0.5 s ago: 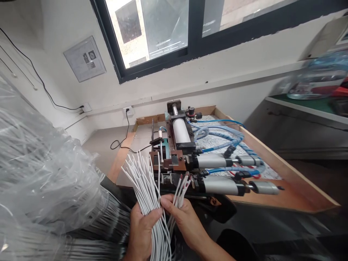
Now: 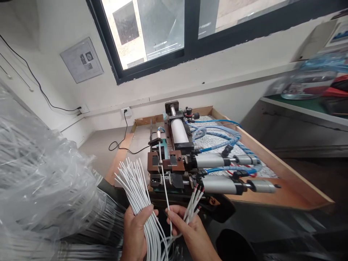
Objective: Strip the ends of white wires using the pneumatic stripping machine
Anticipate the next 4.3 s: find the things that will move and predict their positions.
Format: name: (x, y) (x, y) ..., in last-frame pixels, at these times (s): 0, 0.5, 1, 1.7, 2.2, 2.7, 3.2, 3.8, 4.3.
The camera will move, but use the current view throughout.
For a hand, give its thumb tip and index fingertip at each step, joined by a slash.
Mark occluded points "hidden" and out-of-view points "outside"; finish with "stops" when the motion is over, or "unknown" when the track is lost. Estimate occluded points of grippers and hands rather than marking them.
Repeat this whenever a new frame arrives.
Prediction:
small bunch of stripped white wires: (189, 215) (173, 206) (186, 214) (182, 210) (177, 204) (182, 207) (177, 205) (180, 204) (175, 203)
left hand: (152, 205)/(149, 204) (157, 211)/(155, 202) (154, 209)/(150, 207) (159, 215)/(156, 206) (156, 209)/(152, 204) (158, 212)/(154, 206) (157, 210)/(153, 204) (155, 205)/(151, 202) (159, 210)/(155, 203)
right hand: (168, 208)/(166, 214) (160, 201)/(156, 207) (166, 209)/(165, 219) (165, 203)/(164, 215) (164, 192)/(161, 198) (165, 200)/(164, 205) (163, 197)/(162, 204) (166, 194)/(166, 201) (161, 197)/(160, 202)

